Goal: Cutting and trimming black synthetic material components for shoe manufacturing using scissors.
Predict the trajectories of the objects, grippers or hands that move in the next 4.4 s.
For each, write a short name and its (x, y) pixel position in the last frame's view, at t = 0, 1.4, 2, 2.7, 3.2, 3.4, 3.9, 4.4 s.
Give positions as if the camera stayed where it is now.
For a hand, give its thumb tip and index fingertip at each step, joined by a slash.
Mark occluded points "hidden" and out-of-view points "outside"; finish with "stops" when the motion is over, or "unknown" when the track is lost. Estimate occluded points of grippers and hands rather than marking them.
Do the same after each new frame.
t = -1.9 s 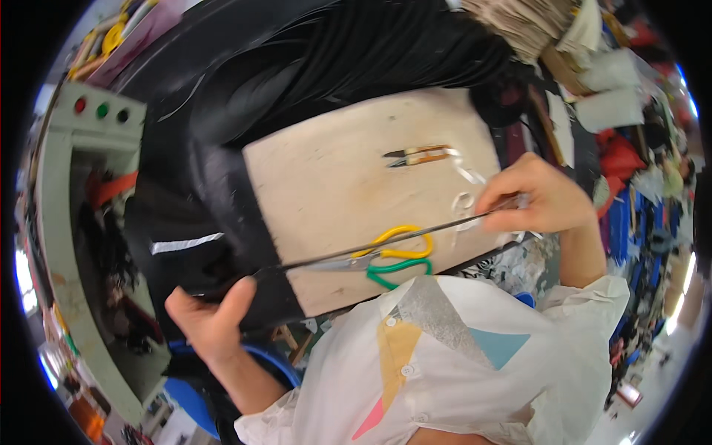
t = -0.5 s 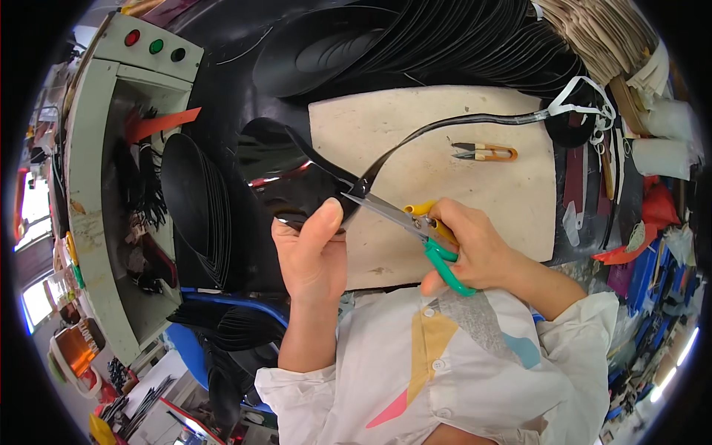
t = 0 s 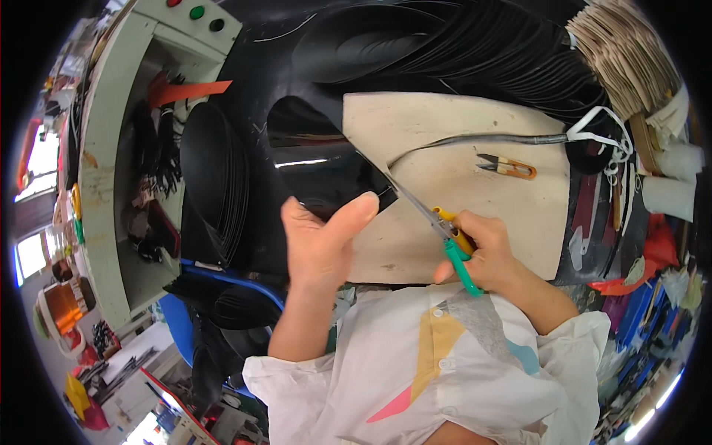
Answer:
scissors with yellow and green handles: (447, 233) (431, 237) (431, 237) (431, 237) (431, 237) (431, 237) (431, 237) (457, 237)
long black adhesive tape strip: (456, 139) (521, 176) (491, 197) (468, 219) (459, 178) (447, 190) (445, 171) (454, 129)
glossy black shoe upper: (323, 159) (205, 162) stops
glossy black shoe upper: (356, 47) (372, 73) (395, 154) (374, 161) (371, 164) (374, 156) (333, 160) (343, 179)
left hand: (352, 204)/(337, 174) (406, 99)/(399, 112) (431, 209)/(440, 198) (364, 202)/(364, 235) (346, 211)/(364, 214) (398, 211)/(367, 180) (364, 212)/(358, 184) (343, 209)/(333, 170)
right hand: (430, 275)/(462, 240) (490, 172)/(497, 163) (453, 197)/(456, 192) (462, 219)/(481, 216) (431, 193)/(442, 159) (425, 206)/(437, 195) (449, 241)/(455, 233) (453, 279)/(472, 239)

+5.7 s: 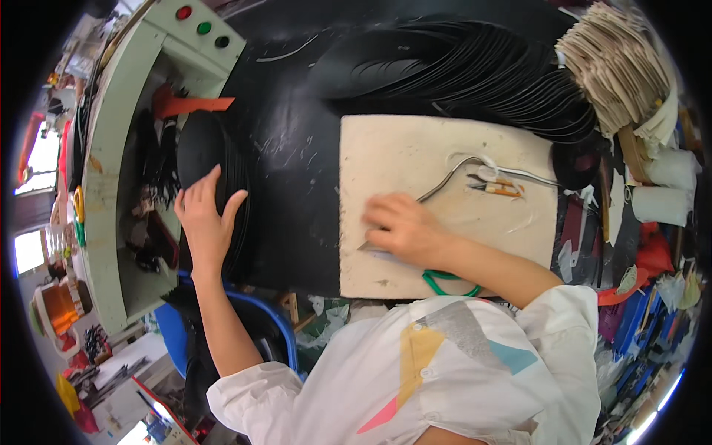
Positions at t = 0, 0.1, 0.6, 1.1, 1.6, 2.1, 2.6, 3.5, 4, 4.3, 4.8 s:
scissors with yellow and green handles: (428, 271) (428, 271) (428, 271) (428, 271) (428, 271) (428, 271) (428, 271) (428, 271) (443, 257) stops
long black adhesive tape strip: (447, 178) (455, 180) (492, 183) (492, 205) (475, 212) (450, 238) (469, 220) (414, 227) (439, 178) (439, 175) (425, 174)
glossy black shoe upper: (373, 65) (373, 65) (361, 70) (397, 147) (386, 177) (372, 173) (383, 192) (351, 206) (340, 198) (345, 197) (331, 200)
left hand: (239, 185)/(223, 170) (283, 125)/(268, 108) (431, 53)/(423, 68) (411, 185)/(416, 183) (421, 225)/(416, 234) (385, 203)/(366, 244) (358, 234)/(366, 255) (371, 244)/(367, 220) (348, 227)/(348, 201) (346, 230)/(359, 197) (365, 236)/(363, 210)
right hand: (382, 241)/(373, 233) (383, 245)/(379, 239) (460, 224)/(459, 207) (466, 202)/(469, 196) (441, 211)/(444, 212) (444, 249)/(465, 225) (441, 232)/(457, 223) (416, 247)/(427, 223) (453, 282)/(465, 253) (434, 318)/(455, 266) (425, 302)/(459, 268)

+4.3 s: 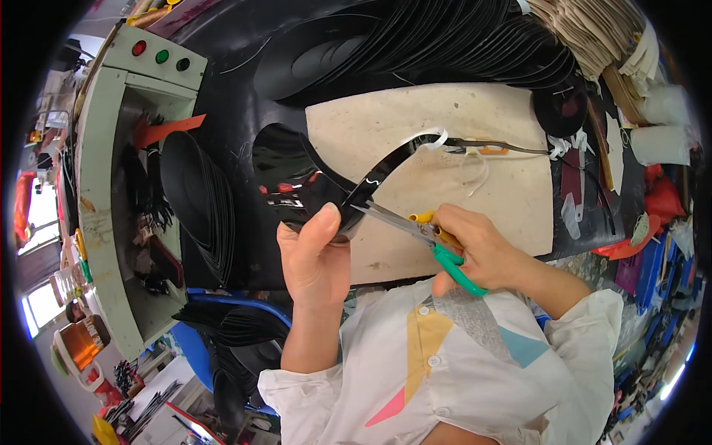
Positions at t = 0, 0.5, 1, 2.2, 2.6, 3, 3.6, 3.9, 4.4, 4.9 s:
scissors with yellow and green handles: (429, 234) (427, 232) (406, 257) (406, 257) (406, 257) (406, 257) (406, 257) (406, 257) (406, 257) (410, 251)
long black adhesive tape strip: (412, 145) (397, 146) (414, 169) (465, 186) (460, 197) (429, 187) (432, 199) (413, 196) (381, 197) (392, 131)
glossy black shoe upper: (300, 184) (280, 190) (182, 192) (186, 184) stops
glossy black shoe upper: (311, 58) (311, 58) (311, 58) (364, 142) (360, 163) (340, 160) (343, 186) (332, 180) (267, 184) (272, 180)
left hand: (311, 216)/(321, 182) (329, 219)/(324, 193) (214, 221)/(209, 228) (400, 187)/(405, 175) (407, 199)/(399, 198) (361, 190)/(360, 211) (332, 219)/(338, 250) (326, 220)/(325, 200) (321, 222)/(308, 202) (286, 195)/(277, 167)
right hand: (428, 295)/(442, 237) (418, 279)/(448, 238) (423, 256)/(414, 236) (431, 175)/(429, 169) (421, 189)/(422, 177) (425, 194)/(432, 169) (411, 207)/(426, 195) (385, 213)/(407, 187) (413, 164)/(420, 139) (442, 251)/(440, 238)

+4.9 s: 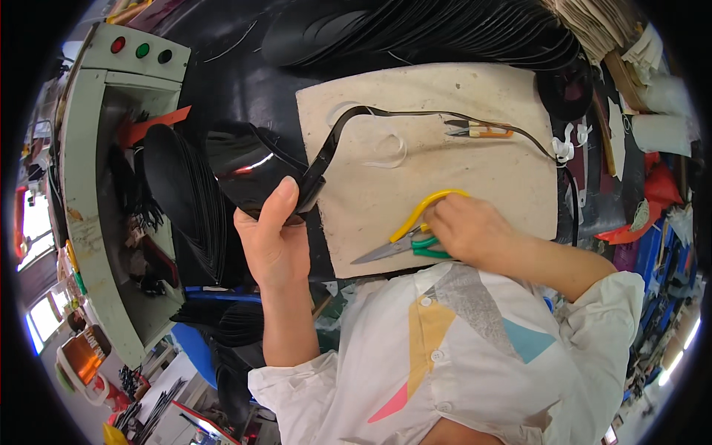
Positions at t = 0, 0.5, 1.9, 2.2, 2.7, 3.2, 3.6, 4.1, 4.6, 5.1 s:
scissors with yellow and green handles: (412, 240) (417, 214) (405, 212) stops
long black adhesive tape strip: (389, 113) (400, 110) (432, 151) (432, 151) (432, 151) (441, 147) (465, 146) (471, 144) (458, 30) (506, 83)
glossy black shoe upper: (261, 172) (272, 175) (170, 173) stops
left hand: (278, 189)/(267, 157) (293, 200)/(285, 165) (196, 202)/(183, 202) (214, 208)/(208, 202) (325, 161)/(319, 146) (325, 193)/(318, 188) (384, 176)/(391, 170) (371, 181)/(377, 174) (407, 40)/(407, 17) (417, 25)/outside
right hand: (445, 239)/(443, 226) (416, 275)/(438, 214) (630, 80)/(635, 82) (614, 59)/(622, 68) (642, 78)/(646, 80) (580, 183)/(584, 177) (586, 133)/(579, 102) (636, 124)/(637, 115) (520, 109)/(522, 79) (529, 66)/(533, 46)

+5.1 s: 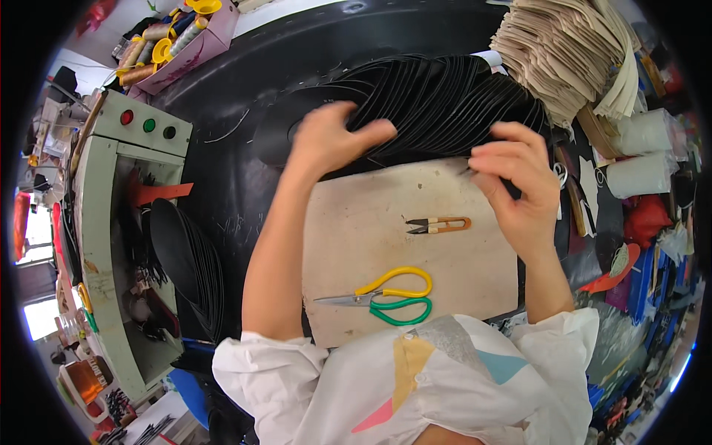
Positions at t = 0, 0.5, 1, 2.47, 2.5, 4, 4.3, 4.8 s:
scissors with yellow and green handles: (373, 298) (373, 298) (373, 298) (373, 298) (373, 298) (375, 296) (397, 287) (389, 295)
long black adhesive tape strip: (473, 170) (502, 214) (468, 226) (426, 277) (426, 275) (363, 193) (348, 218) (349, 219)
glossy black shoe upper: (284, 128) (269, 144) (272, 178) (315, 255) (315, 255) (260, 252) (260, 263) (261, 268)
left hand: (385, 132)/(353, 98) (333, 148)/(318, 152) (279, 192)/(288, 203) (324, 287)/(319, 316) (323, 289)/(319, 317) (299, 275)/(282, 244) (288, 280)/(271, 258) (287, 297)/(272, 264)
right hand: (476, 179)/(478, 163) (477, 213)/(476, 208) (431, 236)/(428, 227) (394, 290)/(398, 282) (392, 288)/(397, 282) (423, 304)/(417, 296) (408, 305)/(412, 279) (383, 339)/(403, 296)

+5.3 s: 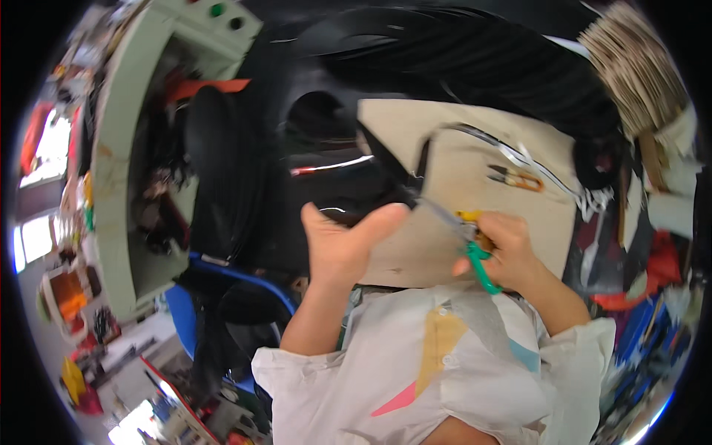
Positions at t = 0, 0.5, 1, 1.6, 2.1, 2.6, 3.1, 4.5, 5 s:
scissors with yellow and green handles: (467, 233) (440, 253) (440, 253) (440, 253) (440, 253) (440, 253) (440, 253) (440, 249) (457, 241)
long black adhesive tape strip: (445, 127) (445, 127) (499, 166) (499, 172) (508, 209) (489, 208) (476, 211) (474, 162) (484, 148)
glossy black shoe upper: (339, 161) (219, 142) (215, 135) stops
glossy black shoe upper: (350, 33) (350, 33) (345, 36) (368, 108) (403, 162) (397, 168) (384, 169) (331, 162) (341, 167)
left hand: (385, 216)/(371, 187) (243, 183)/(234, 179) (446, 24)/(419, 41) (405, 140)/(394, 146) (437, 207)/(444, 206) (443, 209)/(434, 224) (399, 198)/(386, 236) (367, 199)/(361, 173) (367, 204)/(366, 167)
right hand: (450, 269)/(488, 241) (434, 216)/(432, 190) (410, 211)/(411, 202) (505, 193)/(506, 174) (474, 205)/(475, 201) (456, 208)/(462, 202) (479, 227)/(496, 217) (470, 267)/(471, 247) (449, 294)/(471, 246)

